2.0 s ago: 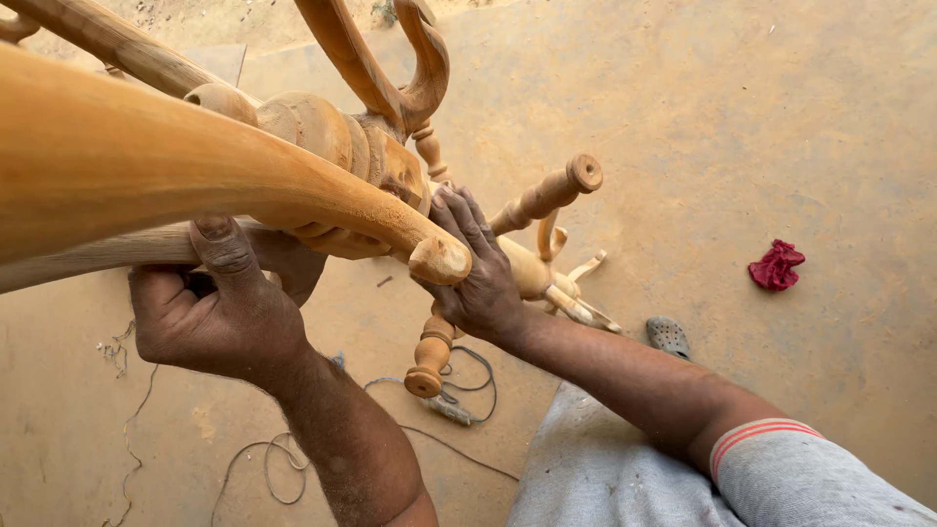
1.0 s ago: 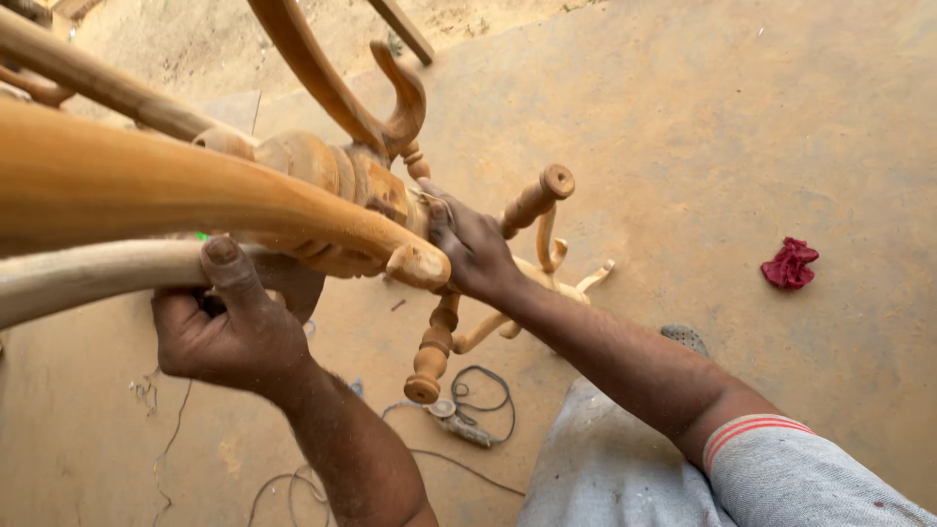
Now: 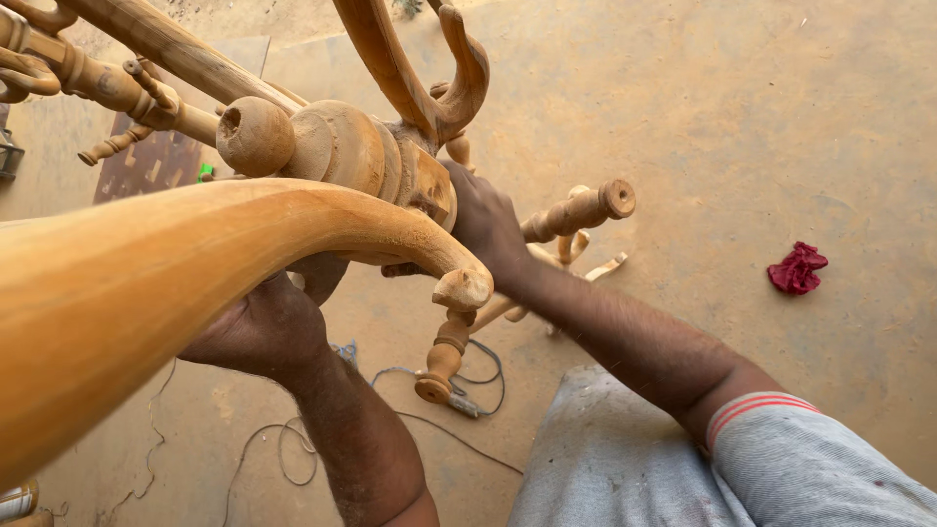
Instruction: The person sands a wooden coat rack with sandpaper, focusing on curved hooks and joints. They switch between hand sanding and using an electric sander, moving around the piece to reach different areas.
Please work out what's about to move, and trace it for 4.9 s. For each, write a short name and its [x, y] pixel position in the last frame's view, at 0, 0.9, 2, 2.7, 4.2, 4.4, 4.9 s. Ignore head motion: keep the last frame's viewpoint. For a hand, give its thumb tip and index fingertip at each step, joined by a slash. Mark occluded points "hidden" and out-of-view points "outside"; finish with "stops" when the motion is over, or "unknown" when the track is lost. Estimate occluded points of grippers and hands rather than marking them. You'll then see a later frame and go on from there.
folded piece of sandpaper: [465, 208] [450, 189] [441, 196] [438, 175] [489, 202] [427, 171] [411, 85]
left hand: [236, 230]/[237, 240] [226, 219]/[215, 213] [204, 205]/[204, 210] [214, 206]/[202, 205] [229, 208]/[222, 216] [231, 207]/[229, 214] [242, 198]/[214, 198]
right hand: [394, 268]/[417, 175] [457, 167]/[448, 163] [431, 166]/[433, 155] [430, 194]/[431, 178] [468, 184]/[468, 173] [421, 138]/[424, 130] [451, 133]/[418, 85]

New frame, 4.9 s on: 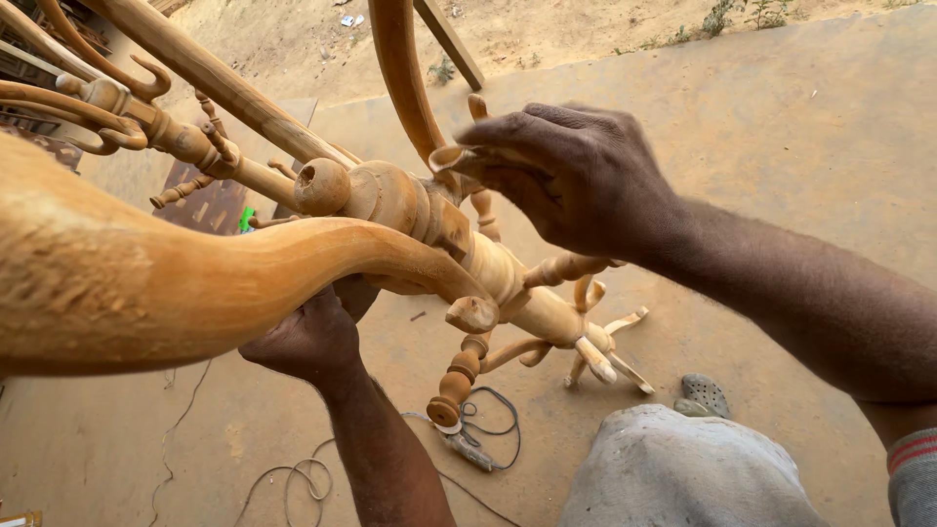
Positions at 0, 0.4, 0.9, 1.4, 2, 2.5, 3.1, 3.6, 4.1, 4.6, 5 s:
folded piece of sandpaper: [457, 158] [485, 136] [517, 151] [548, 118] [502, 187] [529, 341] [410, 266] [410, 255] [409, 249] [424, 254] [423, 258]
left hand: [308, 246]/[283, 246] [309, 246]/[294, 246] [305, 254]/[287, 246] [312, 248]/[302, 244] [327, 236]/[309, 234] [541, 419]/[448, 331] [406, 261]/[396, 237] [409, 264]/[407, 252] [392, 253]/[389, 230] [421, 277]/[420, 255] [409, 283]/[404, 260]
right hand: [488, 197]/[462, 158] [452, 235]/[433, 230] [475, 180]/[460, 189] [472, 171]/[457, 167] [509, 164]/[492, 176] [564, 342]/[579, 245] [377, 246]/[372, 140] [378, 223]/[390, 184] [369, 204]/[387, 176] [380, 222]/[390, 186] [384, 221]/[396, 190]

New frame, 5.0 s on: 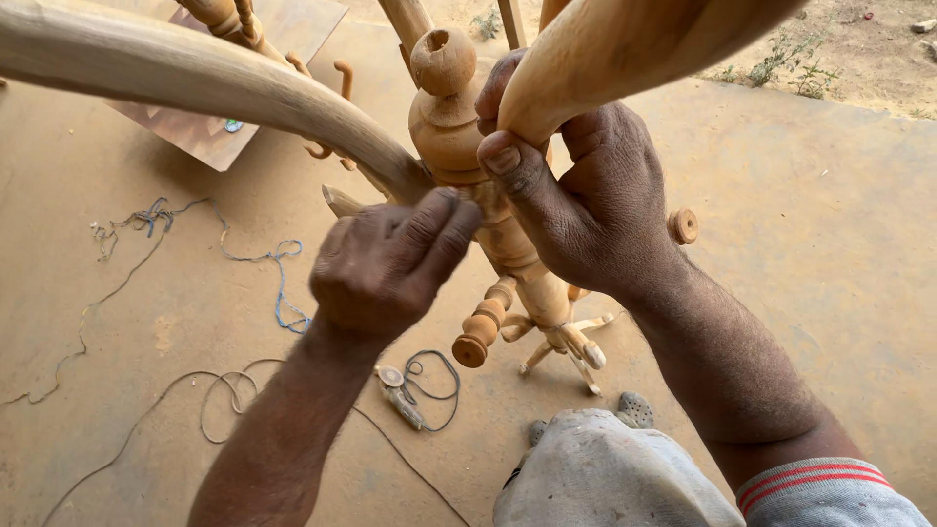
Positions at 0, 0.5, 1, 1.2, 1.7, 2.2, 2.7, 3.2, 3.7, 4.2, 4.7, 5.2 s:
folded piece of sandpaper: [468, 202] [466, 205] [432, 182] [471, 184] [462, 211] [516, 239] [521, 233] [517, 236] [513, 240] [509, 245] [535, 247] [468, 201]
left hand: [446, 223]/[450, 198] [439, 221]/[438, 197] [428, 201]/[428, 179] [452, 196]/[443, 176] [462, 224]/[449, 212] [526, 264]/[532, 246] [519, 259]/[519, 235] [519, 264]/[544, 240] [483, 201]/[492, 186] [478, 271]/[488, 243] [552, 284]/[517, 256] [530, 190]/[460, 194]
right hand: [483, 147]/[500, 120] [480, 141]/[496, 111] [487, 137]/[500, 113] [492, 126]/[500, 106] [495, 122]/[504, 102] [492, 128]/[503, 113] [490, 136]/[497, 106] [492, 129]/[501, 105] [519, 120]/[528, 112] [573, 102]/[574, 86] [550, 83]/[525, 56] [487, 97]/[464, 98]

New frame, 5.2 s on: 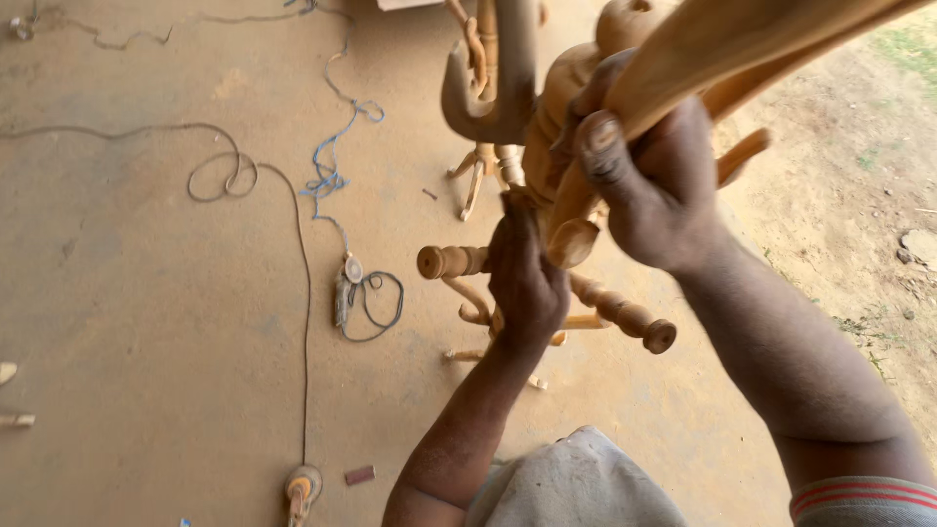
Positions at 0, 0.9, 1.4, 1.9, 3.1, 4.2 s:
folded piece of sandpaper: [520, 201] [528, 286] [544, 258] [534, 241] hidden hidden
left hand: [570, 238]/[519, 190] [542, 228]/[475, 200] [594, 281]/[484, 201] [552, 213]/[514, 218] [463, 259]/[432, 275] [493, 216]/[421, 287]
right hand: [594, 134]/[581, 120] [620, 111]/[575, 102] [516, 162]/[486, 183] [468, 192]/[442, 213] [435, 242]/[423, 264] [431, 259]/[407, 265]

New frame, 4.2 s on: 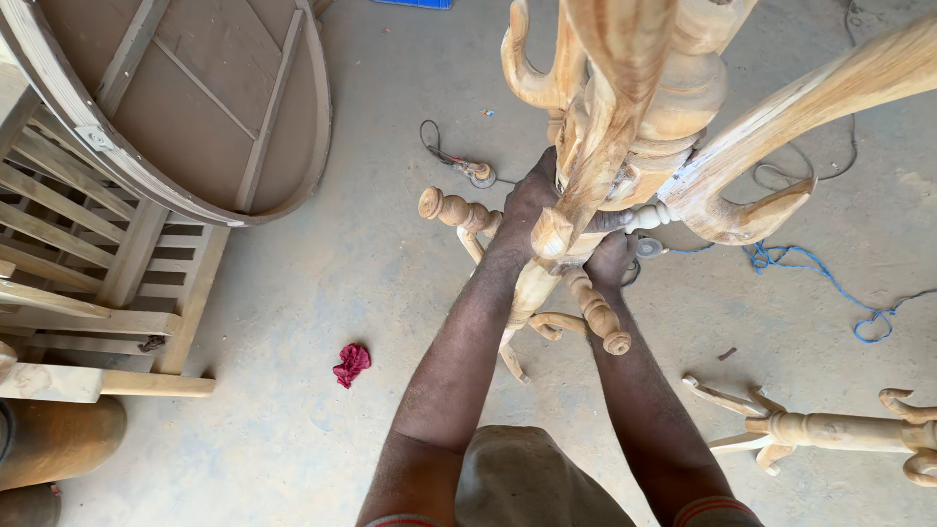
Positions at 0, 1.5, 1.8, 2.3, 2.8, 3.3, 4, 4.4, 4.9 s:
folded piece of sandpaper: hidden hidden hidden hidden [574, 246] [572, 135] [531, 162] [536, 261] [529, 214]
left hand: [620, 222]/[566, 149] [637, 178]/[607, 113] [638, 185]/[580, 129] [643, 182]/[573, 114] [585, 238]/[567, 191] [584, 167]/[558, 121] [533, 183]/[512, 157] [520, 253]/[521, 255] [518, 221]/[524, 211]
right hand: [601, 199]/[601, 185] [608, 191]/[618, 178] [606, 197]/[613, 187] [610, 197]/[620, 188] [599, 198]/[605, 190] [608, 180]/[617, 175] [578, 189]/[594, 179] [613, 197]/[609, 192] [618, 192]/[612, 182]

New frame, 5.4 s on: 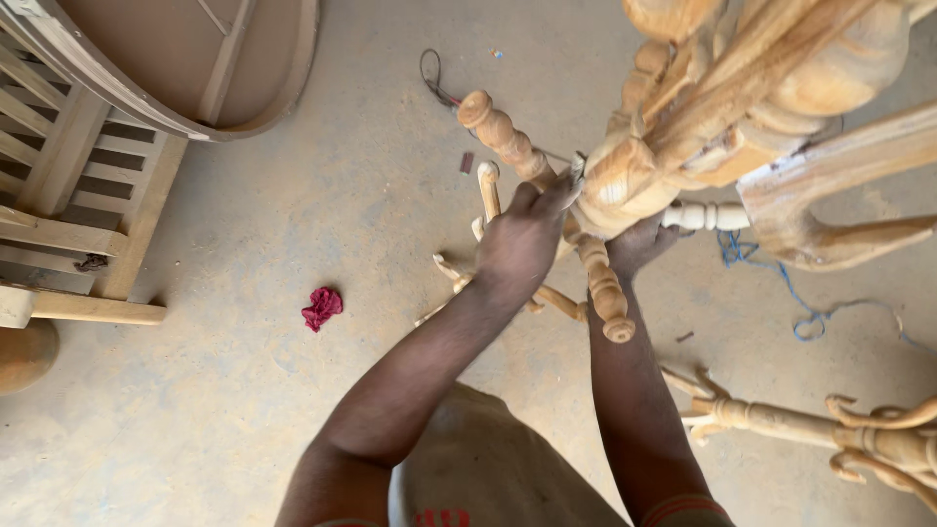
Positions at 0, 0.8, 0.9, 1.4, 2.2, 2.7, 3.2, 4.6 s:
folded piece of sandpaper: [574, 179] [525, 228] [552, 143] [542, 114] [522, 244] [544, 246] hidden [579, 240]
left hand: [545, 224]/[555, 206] [499, 219]/[517, 202] [509, 196]/[526, 179] [504, 167]/[514, 144] [523, 224]/[529, 212] [543, 248]/[555, 229] [568, 240]/[630, 221] [546, 247]/[544, 237]
right hand: [657, 190]/[647, 176] [651, 191]/[638, 180] [651, 191]/[630, 187] [636, 186]/[623, 180] [631, 197]/[620, 194] [635, 199]/[628, 193] [612, 196]/[605, 195] [647, 205]/[631, 200]

